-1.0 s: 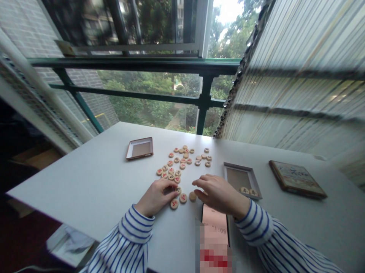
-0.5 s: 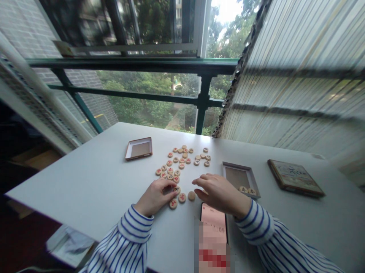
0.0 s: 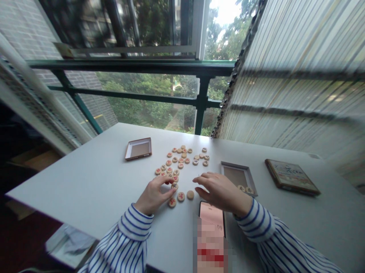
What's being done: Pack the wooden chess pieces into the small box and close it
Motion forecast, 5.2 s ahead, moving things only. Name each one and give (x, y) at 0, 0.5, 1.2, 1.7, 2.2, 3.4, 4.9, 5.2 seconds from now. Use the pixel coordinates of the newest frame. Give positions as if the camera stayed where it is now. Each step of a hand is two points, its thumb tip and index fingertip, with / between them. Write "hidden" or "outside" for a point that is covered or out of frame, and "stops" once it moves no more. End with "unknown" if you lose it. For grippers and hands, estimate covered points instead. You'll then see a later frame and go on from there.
round wooden chess piece: (175, 186) (174, 179) (204, 174) (228, 167) (234, 159) (237, 168) (232, 185) (232, 185)
left hand: (174, 189)/(175, 181) (173, 183)/(171, 173) (204, 178)/(205, 166) (230, 171)/(229, 158) (238, 162)/(236, 153) (237, 165)/(239, 167) (223, 172)/(224, 166) (223, 173)/(224, 167)
right hand: (197, 189)/(194, 184) (210, 185)/(205, 179) (236, 172)/(229, 165) (247, 169)/(239, 162) (248, 166)/(241, 160) (240, 170)/(237, 168) (235, 186)/(232, 185) (234, 186)/(232, 186)

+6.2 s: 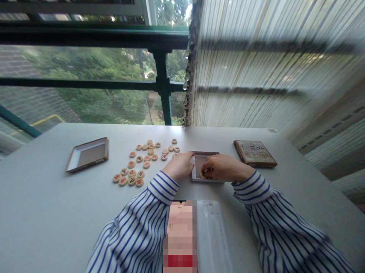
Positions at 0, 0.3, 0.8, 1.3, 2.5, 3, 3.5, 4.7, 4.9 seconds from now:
right hand: (208, 174)/(204, 177) (208, 175)/(203, 176) (207, 175)/(203, 177) (207, 175)/(203, 178) (208, 172)/(204, 171) (208, 175)/(203, 176) (208, 175)/(203, 177) (214, 168)/(211, 169) (211, 163)/(212, 166)

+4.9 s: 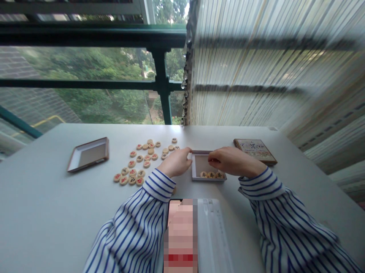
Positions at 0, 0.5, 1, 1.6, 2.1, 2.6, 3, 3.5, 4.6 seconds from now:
round wooden chess piece: (141, 174) (141, 174) (141, 174) (141, 174) (141, 174) (141, 174) (141, 173) (140, 173) (146, 166)
left hand: (191, 160)/(193, 152) (184, 146)/(183, 149) (170, 138)/(169, 140) (141, 144)/(142, 143) (138, 151)/(141, 150) (136, 164)/(140, 161) (145, 171)/(142, 168) (145, 173)/(143, 170) (151, 165)/(150, 164)
right hand: (211, 162)/(212, 164) (209, 153)/(210, 155) (208, 148)/(207, 151) (202, 151)/(201, 153) (189, 151)/(189, 152) (175, 158)/(176, 158) (170, 162)/(169, 161) (172, 163)/(170, 161) (188, 152)/(186, 150)

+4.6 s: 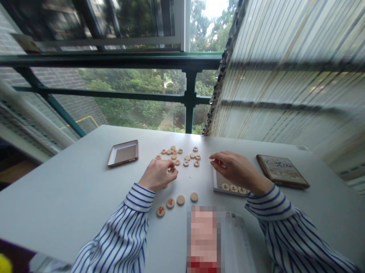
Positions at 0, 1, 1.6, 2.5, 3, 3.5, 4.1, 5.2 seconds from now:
round wooden chess piece: (172, 171) (214, 157) (218, 159) (217, 162) (218, 162) (218, 160) (219, 161) (219, 173)
left hand: (177, 170)/(174, 169) (218, 162)/(217, 157) (218, 165)/(215, 158) (220, 169)/(217, 159) (217, 166)/(215, 157) (216, 161)/(214, 154) (217, 161)/(217, 157) (212, 169)/(212, 163)
right hand: (214, 162)/(210, 160) (229, 157)/(224, 155) (223, 161)/(220, 161) (222, 161)/(218, 162) (223, 161)/(217, 160) (223, 164)/(213, 158) (222, 166)/(217, 160) (224, 177)/(222, 177)

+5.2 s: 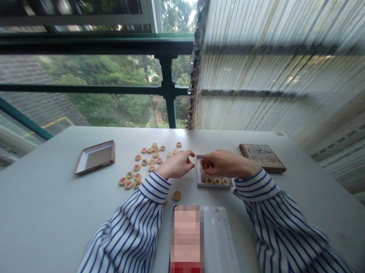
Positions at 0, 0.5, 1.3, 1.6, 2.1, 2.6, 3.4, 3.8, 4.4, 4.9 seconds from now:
round wooden chess piece: (202, 168) (201, 177) stops
left hand: (195, 164)/(196, 158) (196, 171)/(199, 161) (196, 172)/(200, 161) (197, 172)/(200, 161) (197, 172)/(201, 162) (197, 171)/(200, 161) (200, 174)/(204, 168) (199, 176)/(203, 176) stops
right hand: (206, 171)/(205, 171) (204, 177)/(203, 177) (205, 178)/(204, 177) (204, 178)/(205, 178) (206, 177)/(206, 178) (205, 177)/(206, 179) (211, 176)/(209, 178) stops

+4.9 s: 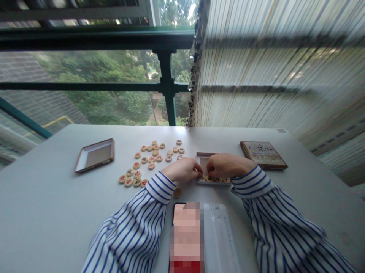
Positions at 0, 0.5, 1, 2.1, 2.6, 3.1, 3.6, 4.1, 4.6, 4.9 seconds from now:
round wooden chess piece: hidden hidden hidden (162, 201) (162, 201) (161, 199) (162, 199) (162, 196) (163, 184) (162, 181)
left hand: (199, 174)/(203, 176) (200, 175)/(204, 176) (199, 172)/(202, 174) (173, 150)/(174, 150) (162, 177)/(165, 174) (165, 204)/(169, 192) (165, 204)/(169, 194) (165, 199)/(169, 193) (164, 189)/(167, 184) (163, 184)/(167, 180)
right hand: (213, 175)/(211, 177) (213, 174)/(211, 177) (213, 173)/(213, 175) (198, 160)/(195, 158) (190, 166)/(188, 164) (184, 174)/(182, 173) stops

